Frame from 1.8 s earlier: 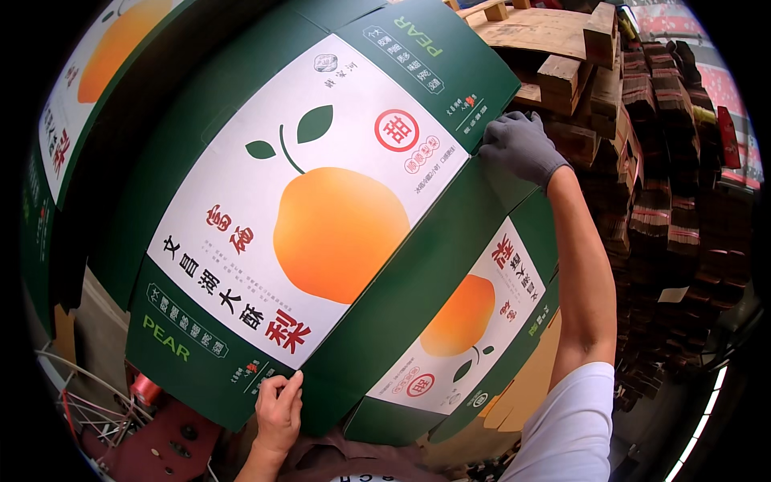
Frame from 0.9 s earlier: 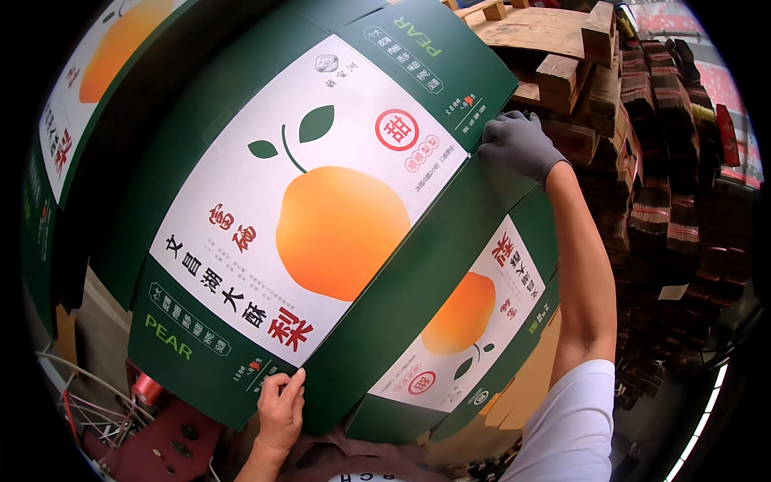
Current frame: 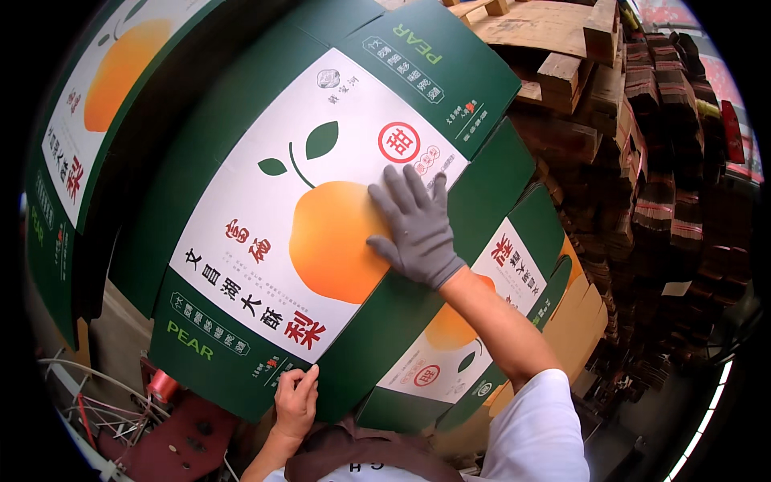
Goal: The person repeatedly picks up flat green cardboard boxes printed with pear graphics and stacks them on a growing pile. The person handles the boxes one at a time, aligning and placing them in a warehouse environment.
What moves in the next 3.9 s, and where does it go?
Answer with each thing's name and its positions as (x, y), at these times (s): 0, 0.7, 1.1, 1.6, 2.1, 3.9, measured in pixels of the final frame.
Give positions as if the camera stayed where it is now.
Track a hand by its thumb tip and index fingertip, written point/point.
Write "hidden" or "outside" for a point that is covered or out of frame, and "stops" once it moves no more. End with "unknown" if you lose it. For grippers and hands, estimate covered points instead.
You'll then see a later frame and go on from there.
green pear carton sheet with PEAR side panels: (111, 78) (111, 78) (111, 78) (147, 58) (162, 155) (307, 248)
left hand: (314, 384)/(316, 367) (318, 377)/(321, 361) (316, 359)/(304, 355) (98, 277)/(73, 249) (176, 408)/(161, 388) (374, 391)/(373, 358)
right hand: (374, 236)/(376, 186) (398, 172)/(422, 137) (284, 299)/(290, 260) (287, 321)/(297, 281) (248, 243)/(251, 219) (553, 372)/(554, 373)

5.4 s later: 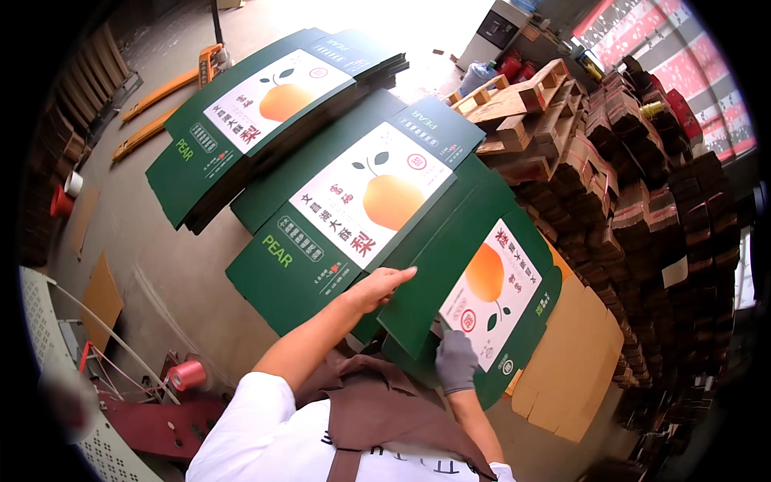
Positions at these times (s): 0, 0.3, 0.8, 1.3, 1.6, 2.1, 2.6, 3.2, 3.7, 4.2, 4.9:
green pear carton sheet with rounded flaps and brown back: (484, 280) (471, 284) (471, 281) (458, 268) (463, 268) (464, 268) (465, 266) (458, 256) stops
left hand: (413, 268)/(415, 287) (383, 293)/(375, 293) (380, 319)/(374, 321) (366, 300)/(364, 289) (364, 300)/(367, 282) (363, 297)/(367, 279) (364, 298)/(367, 280) (357, 306)/(363, 287) stops
right hand: (445, 342)/(448, 343) (420, 338)/(425, 334) (483, 190)/(473, 178) (490, 164)/(490, 162) (491, 161)/(491, 161) (489, 160)/(489, 159) (490, 160)/(490, 159) (472, 171)/(477, 170) (467, 175)/(470, 175) stops

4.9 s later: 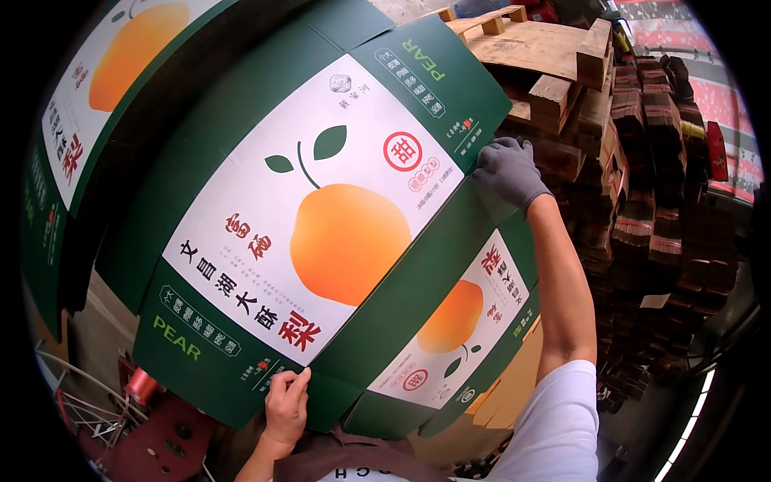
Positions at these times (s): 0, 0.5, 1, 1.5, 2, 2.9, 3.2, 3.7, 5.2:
green pear carton sheet with PEAR side panels: (111, 70) (111, 70) (111, 70) (111, 70) (111, 70) (139, 52) (178, 149) (325, 219) (331, 213)
green pear carton sheet with rounded flaps and brown back: (516, 388) (516, 388) (516, 388) (516, 388) (516, 388) (516, 388) (516, 388) (516, 388) (551, 397)
left hand: (303, 388)/(308, 372) (301, 388)/(307, 373) (300, 394)/(307, 377) (304, 379)/(310, 365) (307, 373)/(302, 367) (85, 280)/(67, 247) (176, 418)/(163, 396) (261, 418)/(265, 401) (449, 404)/(467, 392)
right hand: (478, 173)/(485, 167) (475, 173)/(480, 163) (416, 172)/(427, 134) (362, 201)/(385, 161) (286, 309)/(298, 268) (284, 315)/(302, 278) (249, 223)/(260, 200) (383, 280)/(384, 266) (511, 417)/(508, 418)

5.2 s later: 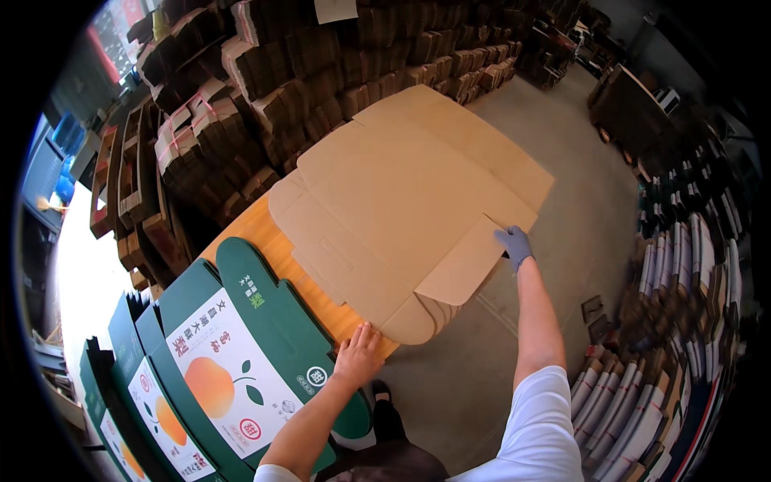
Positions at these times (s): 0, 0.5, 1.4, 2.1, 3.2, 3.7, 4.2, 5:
green pear carton sheet with rounded flaps and brown back: (410, 199) (376, 175) (233, 395) (204, 393) (206, 388) (209, 386) (195, 392) (200, 390)
left hand: (381, 362)/(377, 332) (296, 372)/(298, 367) (278, 475)/(281, 480) (244, 479)/(241, 479) (244, 480)/(227, 471) (246, 480)/(229, 471) (251, 481)/(236, 472) (252, 481)/(238, 472)
right hand: (494, 231)/(500, 233) (466, 243)/(475, 232) (206, 367)/(201, 359) (131, 324)/(128, 322) (128, 328)/(128, 321) (128, 316)/(128, 312) (138, 336)/(138, 332) (147, 336)/(148, 332)

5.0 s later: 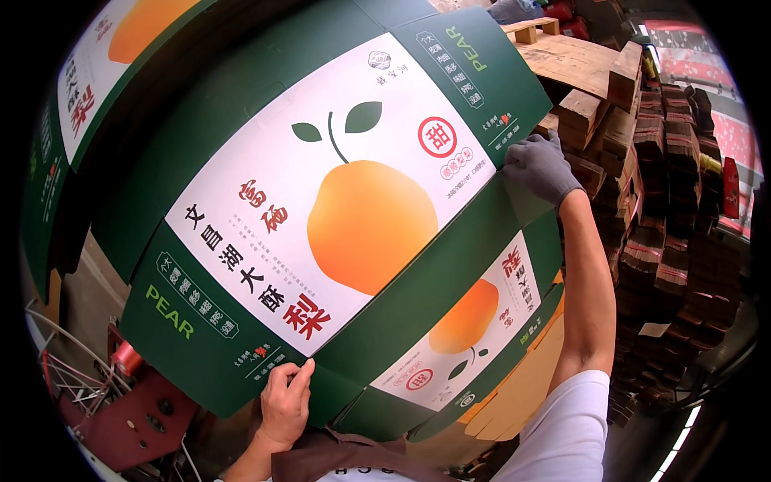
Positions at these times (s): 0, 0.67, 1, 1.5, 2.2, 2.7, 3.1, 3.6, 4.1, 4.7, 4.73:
green pear carton sheet with PEAR side panels: (120, 36) (120, 36) (120, 36) (120, 36) outside (181, 45) (340, 164) (363, 180) (351, 163) (356, 188) (356, 188)
left hand: (306, 384)/(311, 364) (303, 381)/(308, 364) (304, 386)/(310, 368) (312, 370)/(318, 352) (82, 226)/(55, 189) (133, 316)/(113, 278) (249, 437)/(251, 421) (269, 393)/(283, 374) (271, 368)/(280, 342) (467, 393)/(461, 386) (468, 393)/(462, 387)
right hand: (511, 169)/(513, 168) (407, 199)/(419, 150) (463, 130)/(481, 101) (370, 207)/(391, 167) (296, 295)/(307, 252) (319, 234)/(327, 202) (394, 287)/(395, 263) (395, 262)/(393, 251) (444, 370)/(447, 358) (464, 415)/(460, 414) (464, 415)/(460, 415)

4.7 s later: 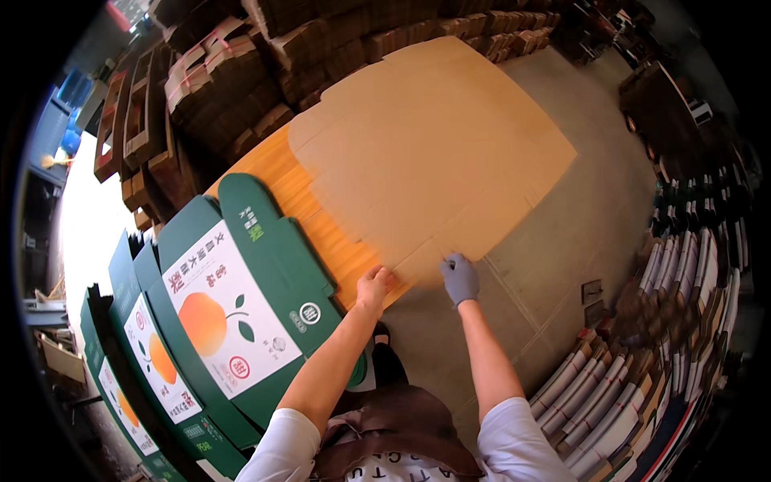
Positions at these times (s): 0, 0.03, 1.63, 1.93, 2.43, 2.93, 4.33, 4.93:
green pear carton sheet with rounded flaps and brown back: (428, 157) (429, 155) (176, 356) (180, 366) (245, 315) (231, 298) (247, 275) (249, 271)
left hand: (384, 267)/(383, 266) (387, 263)/(386, 264) (193, 406)/(204, 400) (233, 428)/(237, 427) (249, 439)/(251, 433) (236, 424)/(225, 420) (238, 424)/(221, 411) (239, 424)/(224, 410)
right hand: (444, 262)/(449, 263) (443, 263)/(448, 263) (276, 427)/(252, 421) (233, 352)/(232, 337) (173, 223)/(178, 196) (146, 213)/(151, 202) (148, 204)/(157, 194) (152, 200)/(161, 186)

